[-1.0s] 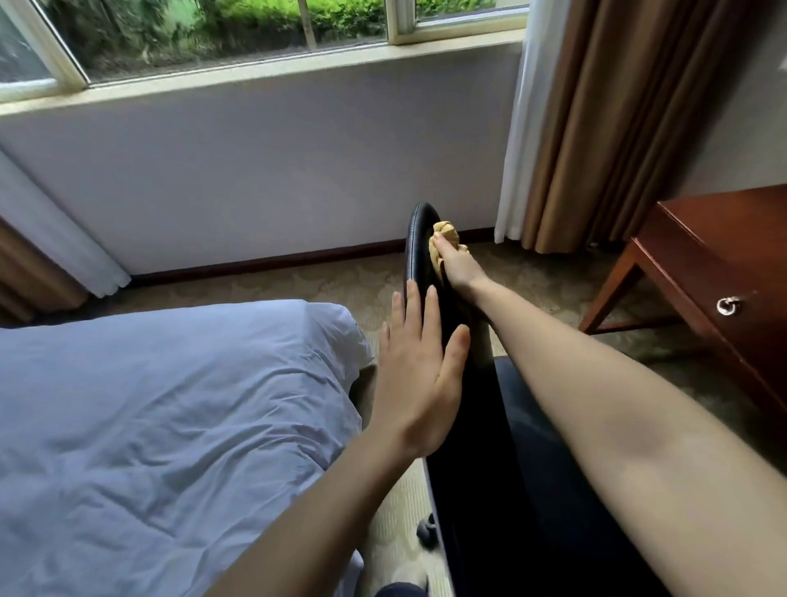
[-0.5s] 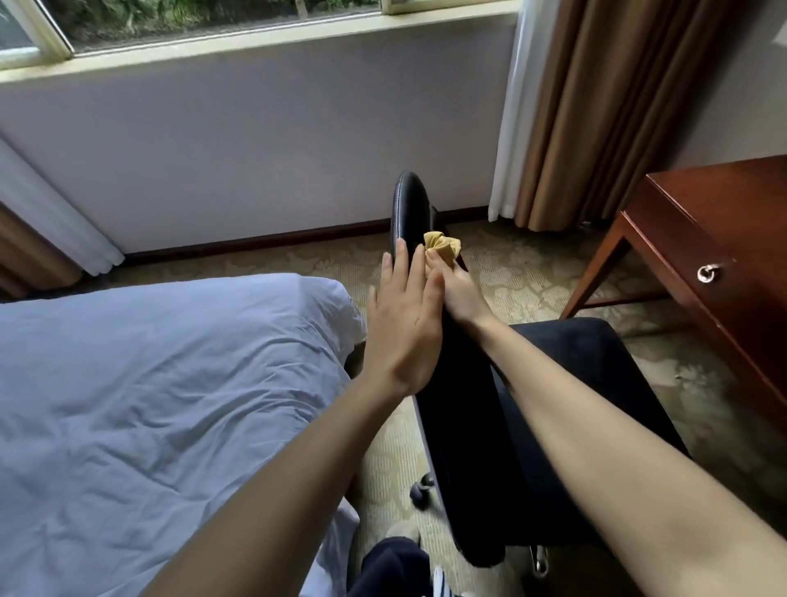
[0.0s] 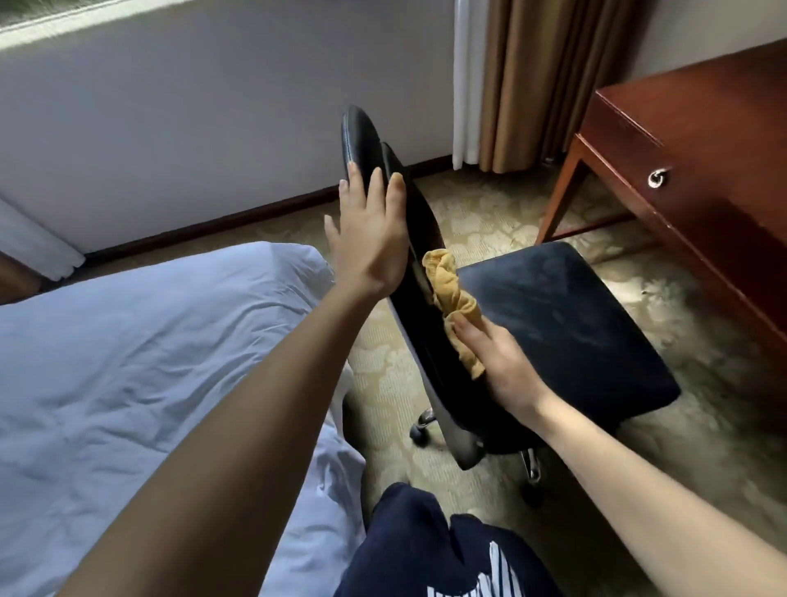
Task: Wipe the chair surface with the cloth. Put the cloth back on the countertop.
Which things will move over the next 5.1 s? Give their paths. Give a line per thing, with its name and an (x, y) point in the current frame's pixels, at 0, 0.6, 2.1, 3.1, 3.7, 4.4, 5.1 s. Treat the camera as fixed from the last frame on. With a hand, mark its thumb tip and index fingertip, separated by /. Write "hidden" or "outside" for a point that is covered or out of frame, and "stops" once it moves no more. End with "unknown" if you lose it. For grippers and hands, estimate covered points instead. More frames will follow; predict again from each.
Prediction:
yellow cloth: (454, 308) (443, 364) (451, 177) (586, 230) hidden hidden hidden
left hand: (391, 179)/(381, 166) (411, 193)/(394, 182) (452, 94)/(443, 74) (619, 135)/(635, 135) unknown
right hand: (446, 318)/(427, 320) (421, 389)/(437, 332) (517, 124)/(509, 116) (741, 259)/(747, 254) unknown

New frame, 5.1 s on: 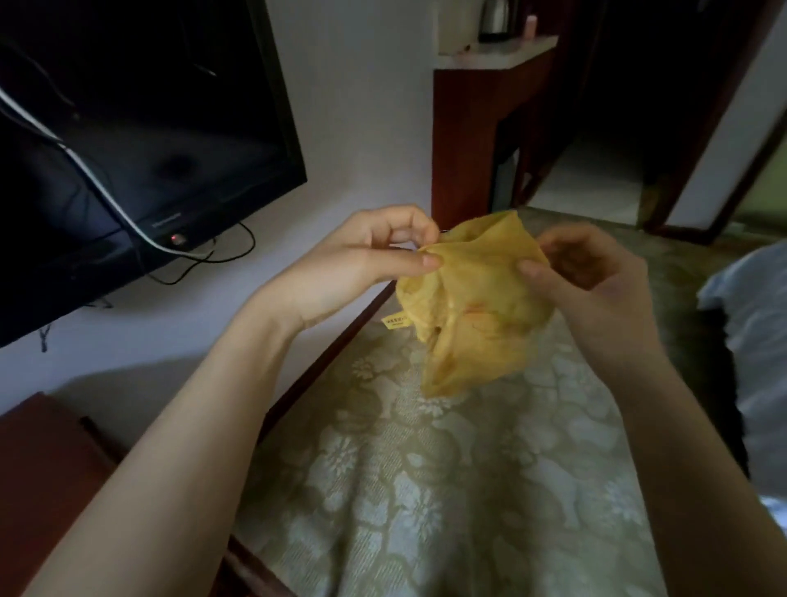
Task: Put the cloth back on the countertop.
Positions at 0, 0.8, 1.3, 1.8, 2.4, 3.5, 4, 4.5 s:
yellow cloth: (473, 302) (503, 175) (535, 183) (565, 139) (586, 108) (558, 61) (530, 52) (497, 54)
left hand: (441, 264)/(436, 259) (491, 137)/(486, 137) (499, 141)/(502, 139) (531, 159)/(526, 156) (576, 120)/(578, 115) (560, 61)/(554, 55) (532, 52)/(521, 53) (495, 45)/(484, 37)
right hand: (512, 259)/(530, 239) (521, 168)/(528, 163) (546, 162)/(546, 162) (564, 123)/(561, 109) (593, 92)/(583, 81) (556, 44)/(558, 44) (529, 34)/(522, 40) (497, 46)/(492, 36)

